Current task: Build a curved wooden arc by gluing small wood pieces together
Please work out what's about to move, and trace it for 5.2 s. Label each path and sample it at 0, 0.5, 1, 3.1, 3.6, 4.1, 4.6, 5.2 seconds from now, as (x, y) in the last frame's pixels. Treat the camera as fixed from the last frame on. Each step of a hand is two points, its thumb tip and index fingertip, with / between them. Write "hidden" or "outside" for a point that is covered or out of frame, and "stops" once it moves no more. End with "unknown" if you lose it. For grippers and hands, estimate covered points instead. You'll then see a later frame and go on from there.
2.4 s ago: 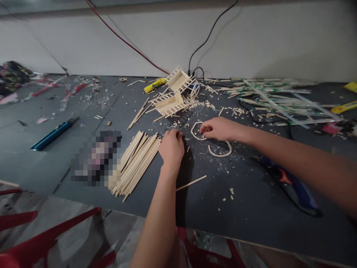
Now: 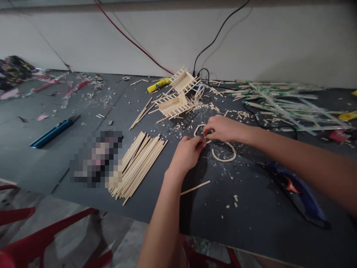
blue-handled cutting pliers: hidden hidden outside hidden (311, 267) (287, 251) (278, 241) (270, 220)
thin wooden stick: (195, 188) (195, 188) (195, 188) (214, 200) (264, 258) (252, 248) (248, 241) (243, 221)
left hand: (204, 144)/(206, 145) (204, 145)/(206, 146) (221, 164)/(223, 164) (216, 192)/(218, 189) (257, 238)/(262, 222) (251, 230)/(254, 209) (245, 227)/(249, 202) (241, 207)/(244, 190)
right hand: (208, 136)/(205, 137) (219, 122)/(219, 125) (251, 191)/(250, 194) unknown

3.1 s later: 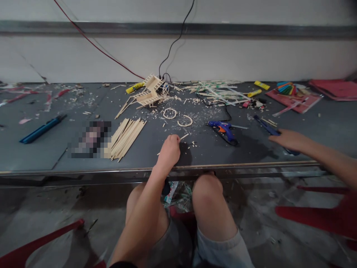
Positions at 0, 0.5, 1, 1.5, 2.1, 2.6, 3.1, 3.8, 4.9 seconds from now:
blue-handled cutting pliers: hidden (212, 147) (205, 146) (202, 144) (199, 138) (201, 130) (203, 137) (198, 138) (202, 109)
thin wooden stick: (175, 143) (191, 147) (188, 148) (187, 147) (185, 140) (183, 136) (182, 142) (183, 137) (178, 119)
left hand: (178, 141)/(180, 142) (193, 147)/(198, 143) (191, 146)/(194, 140) (189, 147)/(193, 138) (187, 139)/(190, 133) (186, 135)/(191, 131) (188, 138)/(192, 143) (187, 135)/(192, 136) (182, 118)/(186, 120)

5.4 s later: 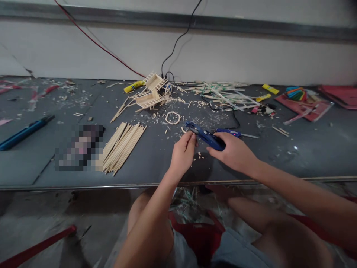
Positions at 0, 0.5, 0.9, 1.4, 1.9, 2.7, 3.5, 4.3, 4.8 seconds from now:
blue-handled cutting pliers: (208, 138) (201, 133) (201, 117) (202, 131) (205, 141) (212, 157) (211, 157) (216, 161) (221, 153)
thin wooden stick: (190, 139) (185, 134) (181, 128) (181, 131) (185, 142) (191, 156) (192, 157) (184, 156) (196, 155)
left hand: (194, 136)/(199, 140) (188, 130)/(193, 133) (184, 125)/(189, 128) (185, 127)/(191, 126) (190, 138)/(193, 144) (197, 153)/(200, 158) (197, 156)/(200, 158) (190, 156)/(191, 162) (201, 154)/(204, 155)
right hand: (208, 147)/(211, 140) (201, 141)/(205, 140) (198, 126)/(206, 132) (201, 140)/(204, 132) (204, 150)/(208, 143) (208, 167)/(210, 158) (210, 164)/(218, 172) (216, 167)/(227, 176) (221, 162)/(222, 164)

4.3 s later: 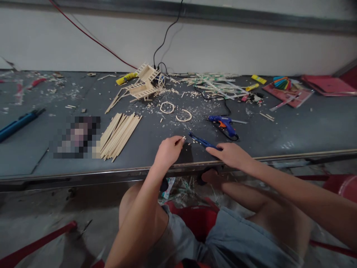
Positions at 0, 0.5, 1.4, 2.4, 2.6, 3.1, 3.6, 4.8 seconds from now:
blue-handled cutting pliers: (208, 144) (212, 135) (211, 133) (195, 128) (193, 126) (188, 120) (197, 123) (196, 129)
thin wooden stick: (178, 141) (188, 138) (187, 133) (181, 130) (180, 129) (175, 123) (178, 128) (179, 129)
left hand: (184, 140)/(185, 147) (193, 136)/(196, 138) (189, 132)/(192, 131) (184, 127)/(188, 134) (183, 125)/(187, 130) (178, 119)/(183, 124) (180, 125)/(184, 129) (183, 125)/(185, 135)
right hand: (207, 149)/(218, 157) (211, 142)/(212, 146) (209, 139)/(211, 141) (194, 135)/(197, 136) (192, 133)/(196, 135) (187, 125)/(197, 133) (196, 128)/(207, 138) (195, 134)/(201, 137)

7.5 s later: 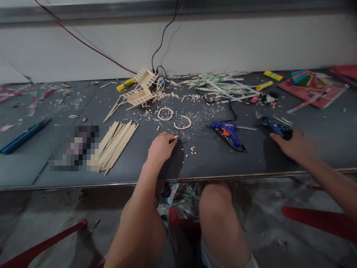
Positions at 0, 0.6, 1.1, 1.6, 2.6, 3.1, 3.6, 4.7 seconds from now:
thin wooden stick: (169, 141) (158, 147) (169, 153) (139, 146) (143, 143) stops
blue hot glue gun: (227, 132) (227, 132) (227, 132) (227, 130) (229, 118) (223, 124) (223, 123) (224, 128)
open curved wooden arc: (183, 124) (183, 124) (183, 124) (183, 124) (185, 134) (196, 144) (196, 143) (188, 151)
left hand: (175, 140)/(176, 143) (168, 150)/(170, 147) (178, 152)/(181, 153) (161, 134)/(157, 134) (180, 126)/(180, 127) (186, 139)/(183, 139) (190, 144)/(187, 142) (179, 139)/(178, 135)

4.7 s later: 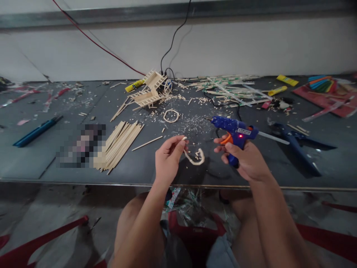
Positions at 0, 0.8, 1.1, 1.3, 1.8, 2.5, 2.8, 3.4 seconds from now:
blue hot glue gun: (234, 133) (234, 142) (237, 139) (235, 142) (231, 144) stops
open curved wooden arc: (194, 156) (195, 144) (197, 150) (196, 154) (198, 155) (199, 156) (199, 155) (189, 151)
left hand: (185, 142)/(184, 138) (186, 146)/(186, 143) (186, 145)/(184, 141) (185, 143)/(183, 139) (187, 145)/(185, 141) (187, 145)/(185, 141) (187, 145)/(185, 141) (178, 140)/(176, 137)
right hand: (224, 143)/(223, 139) (227, 152)/(223, 150) (230, 148)/(226, 148) (228, 153)/(223, 151) (222, 157)/(223, 156) (219, 156)/(224, 158) (219, 156)/(224, 159) (221, 152)/(225, 155)

